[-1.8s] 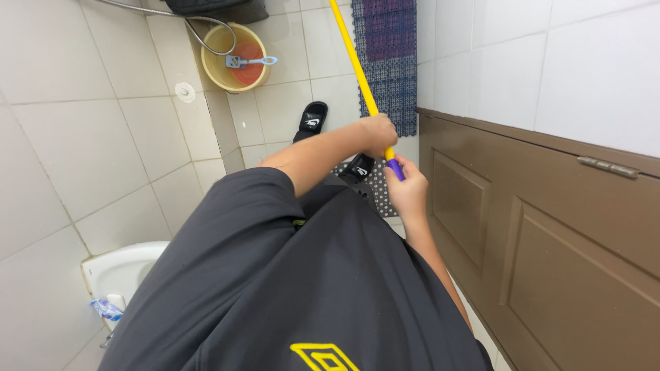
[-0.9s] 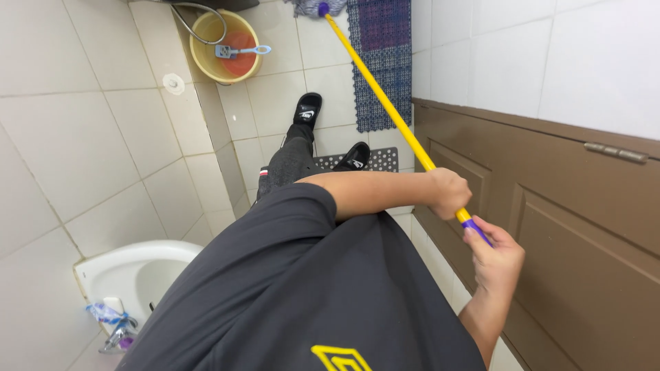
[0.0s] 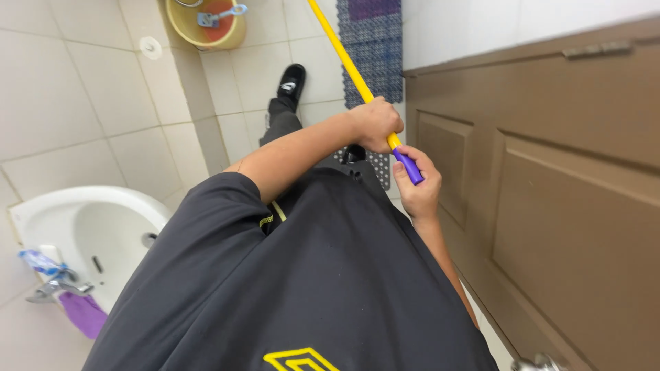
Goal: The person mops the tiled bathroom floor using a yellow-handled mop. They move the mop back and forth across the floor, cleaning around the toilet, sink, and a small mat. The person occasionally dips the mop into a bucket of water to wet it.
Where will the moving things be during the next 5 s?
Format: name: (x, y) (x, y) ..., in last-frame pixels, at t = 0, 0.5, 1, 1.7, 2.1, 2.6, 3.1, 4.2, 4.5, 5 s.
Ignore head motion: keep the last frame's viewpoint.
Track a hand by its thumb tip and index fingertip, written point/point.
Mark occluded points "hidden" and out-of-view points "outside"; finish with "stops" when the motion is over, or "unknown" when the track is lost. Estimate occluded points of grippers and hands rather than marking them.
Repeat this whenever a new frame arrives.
yellow-handled string mop: (345, 59) (382, 128) (329, 125) (299, 167) (380, 123) (377, 132) (296, 170) (251, 24) outside (222, 36)
left hand: (391, 151)/(384, 139) (465, 222)/(453, 211) (439, 195)/(431, 190) (416, 174)/(398, 175) (497, 169)/(476, 164) (514, 190)/(506, 187) (404, 149)/(398, 148) outside outside outside
right hand: (396, 162)/(401, 150) (521, 254)/(497, 251) (502, 204)/(475, 216) (446, 178)/(437, 198) (547, 186)/(533, 199) (603, 199)/(578, 216) (432, 131)/(433, 150) outside outside outside

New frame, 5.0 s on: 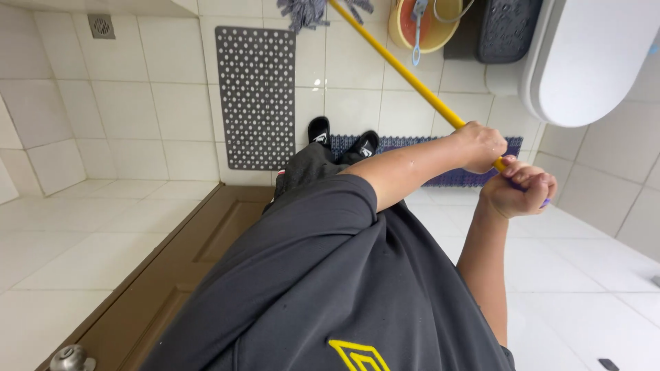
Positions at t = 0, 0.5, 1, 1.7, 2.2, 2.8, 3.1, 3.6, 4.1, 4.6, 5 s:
yellow-handled string mop: (407, 75) (353, 46) (440, 61) (409, 72) (345, 77) (498, 132) (488, 107) (406, 59) (341, 78) (415, 88) (451, 113)
left hand: (489, 155)/(487, 154) (437, 97)/(437, 100) (580, 82)/(577, 80) (503, 127)/(499, 126) (419, 86)/(427, 86) (610, 190)/(616, 182) (592, 180)/(594, 177) (513, 99)/(515, 98) (398, 102)/(398, 102) (562, 96)/(563, 86) (581, 139)/(574, 135)
right hand: (549, 176)/(531, 183) (488, 103)/(477, 115) outside (562, 137)/(554, 142) (472, 101)/(459, 110) outside outside (585, 111)/(572, 126) (443, 109)/(439, 120) outside/(650, 128) outside

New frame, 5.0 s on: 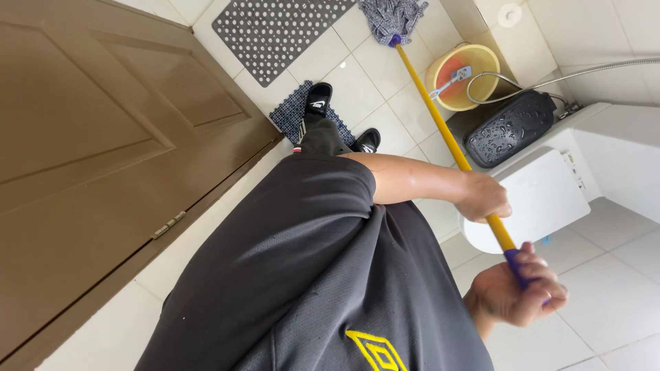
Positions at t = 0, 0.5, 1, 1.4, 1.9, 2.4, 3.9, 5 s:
yellow-handled string mop: (437, 117) (423, 63) outside outside outside outside outside outside
left hand: (491, 222)/(489, 216) (544, 203)/(542, 199) outside outside outside outside outside outside
right hand: (557, 290)/(538, 289) outside/(655, 312) (640, 76)/(587, 98) outside outside outside outside outside

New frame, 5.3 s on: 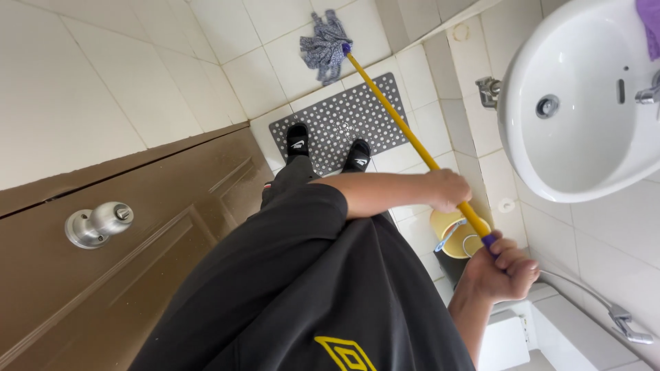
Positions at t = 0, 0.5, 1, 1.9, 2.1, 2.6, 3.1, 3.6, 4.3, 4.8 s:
yellow-handled string mop: (400, 122) (329, 54) (302, 24) (329, 92) (337, 87) (358, 114) (337, 71) (345, 56) (382, 118) (345, 31)
left hand: (460, 209)/(459, 201) (369, 128)/(369, 115) (381, 99)/(374, 91) (499, 171)/(458, 170) (471, 163)/(443, 161) (409, 199)/(408, 192) (367, 139)/(370, 137) (387, 126)/(397, 120) (421, 229)/(420, 217) (356, 96)/(360, 72)
right hand: (537, 260)/(510, 272) (387, 144)/(386, 138) (389, 125)/(390, 112) (511, 328)/(533, 307) (479, 269)/(491, 261) (416, 229)/(431, 242) (369, 171)/(381, 177) (395, 151)/(399, 153) (437, 252)/(444, 254) (361, 108)/(361, 105)

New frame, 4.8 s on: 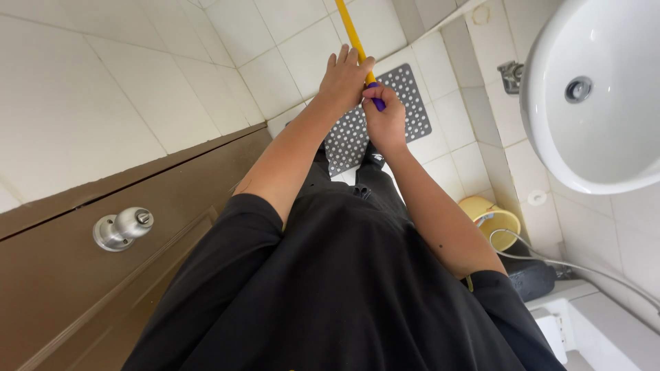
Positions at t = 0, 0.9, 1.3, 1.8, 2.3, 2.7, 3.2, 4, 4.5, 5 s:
yellow-handled string mop: (349, 25) (404, 120) (372, 30) (379, 83) (364, 103) (267, 52) (240, 43) outside outside (316, 69)
left hand: (364, 91)/(367, 66) (448, 236)/(452, 222) (393, 94)/(400, 83) (438, 210)/(434, 191) (438, 172)/(439, 173) (331, 87)/(334, 82) (302, 84)/(280, 65) (370, 12)/outside (423, 59)/(412, 41) (368, 152)/(357, 129)
right hand: (367, 103)/(367, 100) (467, 256)/(471, 258) (395, 119)/(396, 112) (452, 235)/(453, 218) (492, 211)/(489, 200) (352, 104)/(352, 98) (322, 108)/(318, 91) (390, 39)/(384, 31) (427, 101)/(431, 81) (382, 180)/(381, 157)

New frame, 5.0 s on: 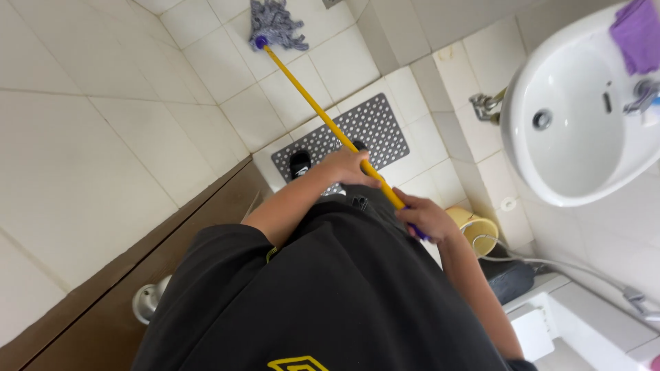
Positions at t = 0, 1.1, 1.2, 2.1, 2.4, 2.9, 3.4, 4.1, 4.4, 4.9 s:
yellow-handled string mop: (324, 115) (438, 184) (448, 184) (306, 150) (310, 158) (417, 165) (416, 160) (380, 177) (445, 178) (448, 171)
left hand: (379, 188)/(362, 165) (470, 238)/(465, 224) (478, 240)/(471, 229) (363, 168)/(350, 168) (360, 180)/(355, 177) (459, 193)/(462, 192) (467, 192)/(461, 189) (416, 194)/(416, 196) (474, 200)/(468, 201) (458, 218)/(458, 212)
right hand: (397, 214)/(390, 191) (522, 288)/(509, 263) (536, 298)/(523, 273) (409, 190)/(403, 187) (405, 216)/(398, 210) (527, 249)/(525, 239) (558, 231)/(557, 233) (497, 243)/(493, 252) (556, 270)/(550, 284) (535, 290)/(518, 288)

